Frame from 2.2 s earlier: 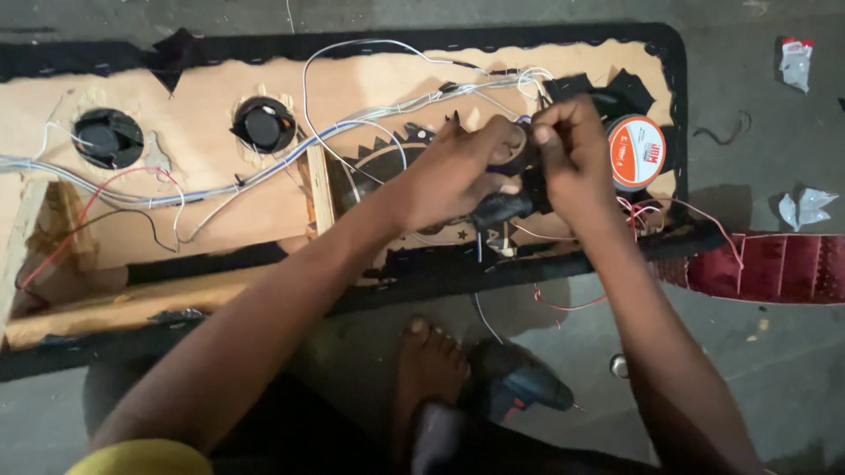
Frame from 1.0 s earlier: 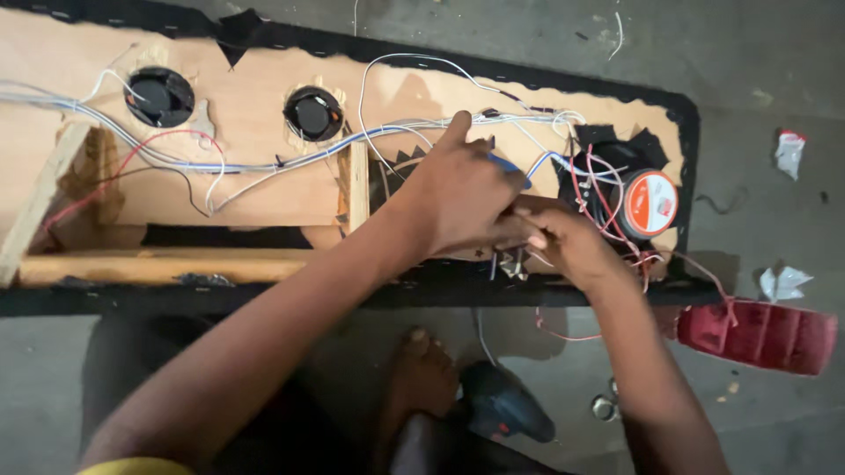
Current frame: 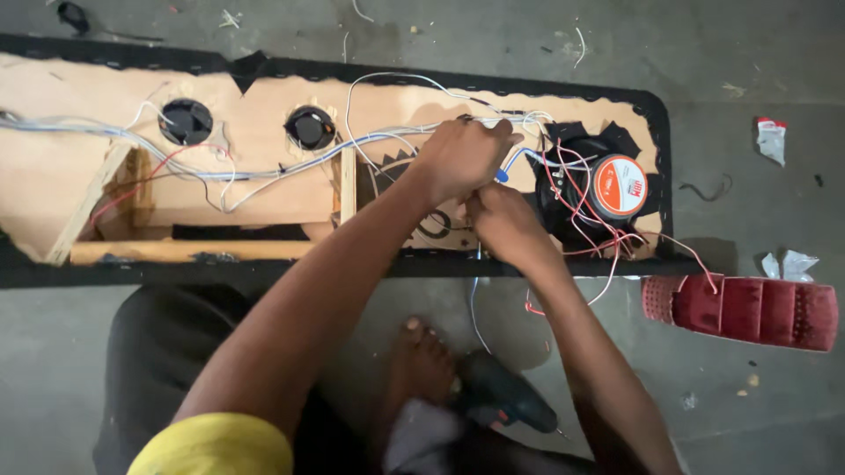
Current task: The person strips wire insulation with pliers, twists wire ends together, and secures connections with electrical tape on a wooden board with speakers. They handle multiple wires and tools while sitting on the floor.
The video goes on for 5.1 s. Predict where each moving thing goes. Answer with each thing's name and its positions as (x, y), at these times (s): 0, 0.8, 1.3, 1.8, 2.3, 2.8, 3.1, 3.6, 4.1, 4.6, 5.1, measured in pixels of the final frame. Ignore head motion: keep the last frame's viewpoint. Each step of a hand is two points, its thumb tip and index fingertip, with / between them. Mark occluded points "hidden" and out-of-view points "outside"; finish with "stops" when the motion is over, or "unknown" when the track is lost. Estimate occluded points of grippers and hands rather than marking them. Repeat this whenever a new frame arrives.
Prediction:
left hand: (518, 146)/(499, 139) (459, 103)/(455, 84) (532, 118)/(536, 123) (534, 128)/(551, 118) (537, 125)/(543, 117) (538, 123)/(546, 116) (541, 125)/(550, 121) (544, 137)/(536, 128) (546, 131)/(548, 124) (547, 128)/(545, 128) (539, 142)/(543, 132)
right hand: (481, 202)/(476, 207) (603, 134)/(583, 138) (579, 94)/(601, 75) (562, 106)/(579, 79) (550, 107)/(579, 82) (546, 105)/(575, 67) (545, 123)/(559, 93) (529, 123)/(544, 103) (546, 102)/(546, 110) (547, 108)/(547, 110) (540, 117)/(548, 114)

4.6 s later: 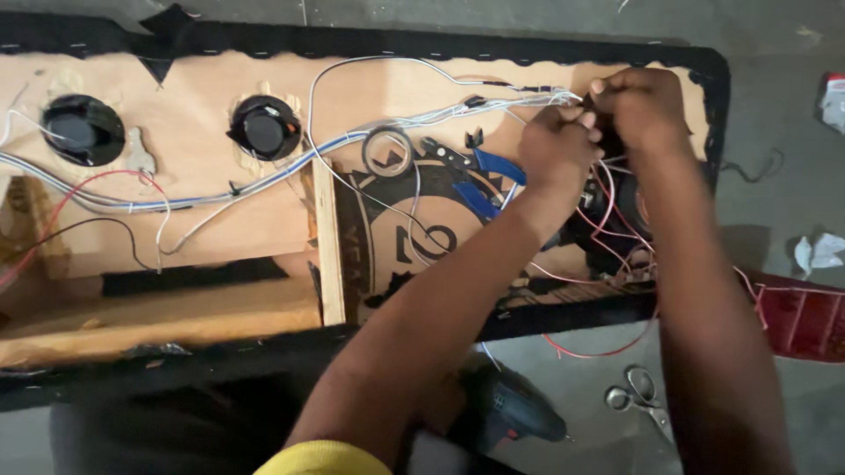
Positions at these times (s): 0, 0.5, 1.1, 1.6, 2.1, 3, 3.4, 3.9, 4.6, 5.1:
left hand: (591, 115)/(588, 114) (585, 141)/(589, 126) (587, 138)/(587, 129) (586, 130)/(578, 128) (580, 135)/(583, 122) (590, 147)/(586, 137) (596, 147)/(584, 133) (563, 120)/(545, 119) (546, 101)/(532, 94) (641, 125)/(607, 144)
right hand: (594, 88)/(593, 90) (585, 100)/(594, 96) (580, 104)/(604, 71) (575, 113)/(590, 96) (587, 100)/(598, 96) (602, 88)/(613, 83) (570, 109)/(584, 112) (578, 122)/(585, 110) (650, 98)/(659, 99) (676, 238)/(702, 229)

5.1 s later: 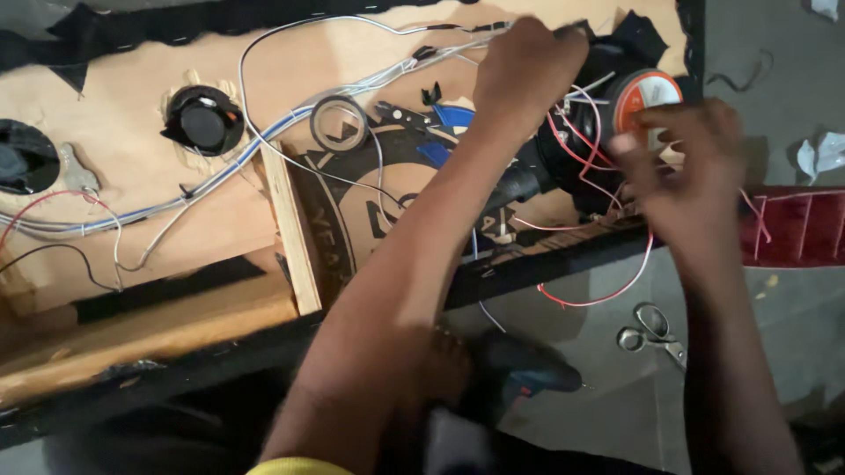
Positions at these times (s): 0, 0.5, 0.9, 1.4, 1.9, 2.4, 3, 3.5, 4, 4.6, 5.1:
black power adapter: (515, 185) (515, 185) (515, 185) (515, 185) (515, 185) (515, 185) (515, 185) (445, 152) (563, 311) (645, 421) hidden
long white and black wire: (251, 47) (251, 47) (251, 47) (251, 47) (251, 47) (251, 47) (251, 47) (251, 47) (461, 55) (590, 260) outside
red and white wire: (757, 211) (757, 211) (682, 162) (663, 157) (675, 148) (655, 163) (641, 158) hidden hidden hidden hidden
left hand: (578, 34)/(550, 62) (555, 79)/(536, 70) (559, 163)/(556, 157) (613, 188)/(610, 187) (627, 186)/(623, 176) (625, 189)/(623, 160) (604, 198)/(600, 150) (553, 340)/(562, 321) (500, 314)/(517, 268) (573, 463)/(568, 408) outside
right hand: (622, 147)/(648, 133) (612, 162)/(608, 156) (716, 156)/(717, 162) (702, 162)/(704, 170) (735, 160)/(731, 168) (704, 164)/(709, 168) (704, 157)/(713, 160) (520, 189)/(515, 137) (586, 146)/(630, 107) (649, 421)/(648, 389) outside

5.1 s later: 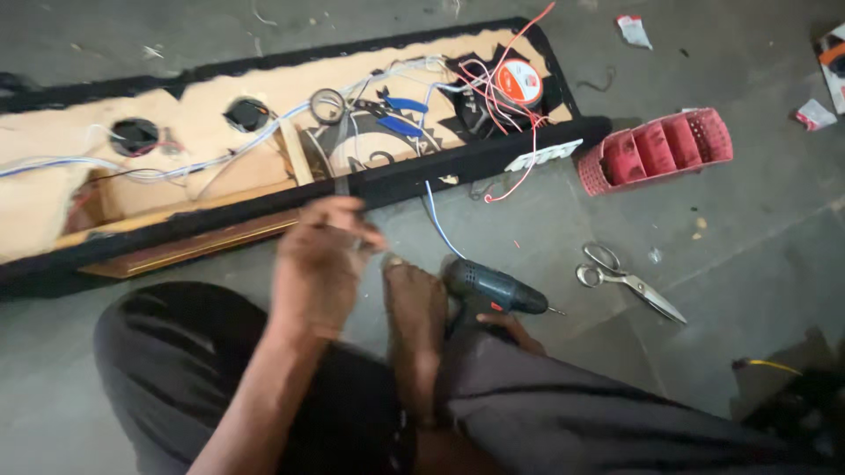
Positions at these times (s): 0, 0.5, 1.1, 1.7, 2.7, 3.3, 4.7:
black power adapter: hidden hidden hidden (702, 246) (476, 219) (464, 214) (464, 214)
long white and black wire: (346, 178) (347, 222) (412, 181) (379, 191) (407, 113) stops
blue and white wire: (437, 222) (437, 222) (437, 222) (437, 222) (437, 222) (437, 222) (463, 191)
left hand: (344, 230)/(355, 216) (266, 309)/(312, 288) (403, 308)/(409, 271) (439, 321)/(438, 295) (289, 57)/(287, 48) (307, 62)/(308, 52) (312, 43)/(308, 37)
right hand: (489, 361)/(485, 353) (330, 301)/(323, 308) (391, 305)/(391, 294) (552, 231)/(582, 208) (489, 194)/(486, 201) (491, 158)/(492, 167) (466, 173)/(472, 175)

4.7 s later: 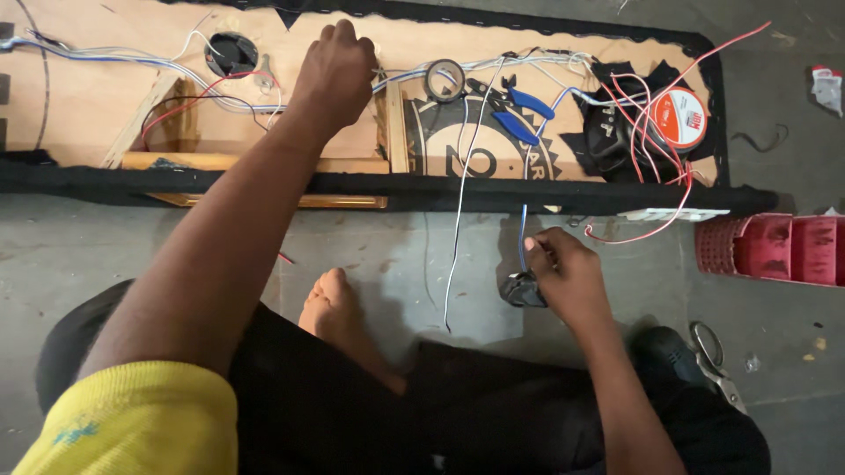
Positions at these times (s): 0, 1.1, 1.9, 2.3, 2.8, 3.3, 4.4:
blue and white wire: (523, 235) (526, 235) (519, 230) (522, 222) (520, 219) (519, 217) (524, 199)
left hand: (369, 68)/(366, 60) (366, 64)/(354, 61) (352, 43)/(349, 43) (346, 39)/(352, 35) (342, 35)/(350, 26) (350, 37)/(355, 29) (559, 98)/(558, 68)
right hand: (528, 242)/(535, 243) (541, 240)/(547, 241) (525, 237)/(532, 236) (520, 238)/(528, 237) (518, 240)/(525, 242) (517, 238)/(524, 238) (517, 215)/(516, 224)

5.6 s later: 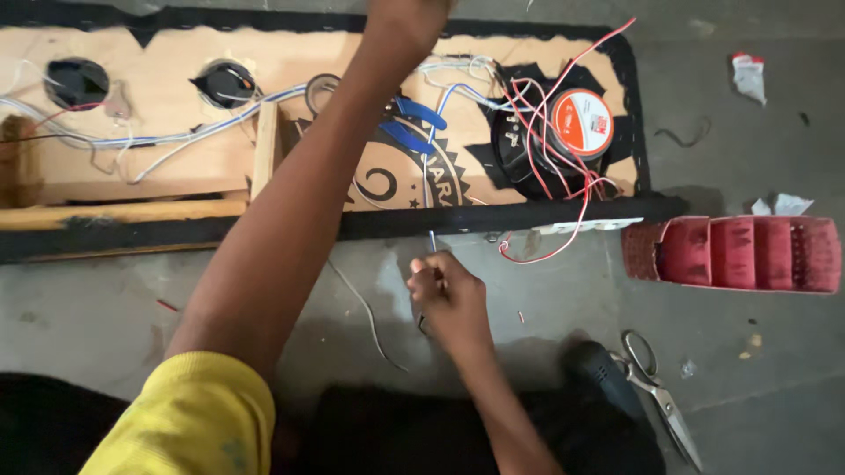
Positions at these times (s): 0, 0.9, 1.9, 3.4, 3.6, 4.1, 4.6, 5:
left hand: (448, 15)/(450, 16) (501, 124)/(538, 70) (511, 116)/(514, 93) (524, 103)/(515, 91) (529, 92)/(520, 81) (515, 103)/(507, 97) (509, 119)/(500, 103) (522, 128)/(512, 120)

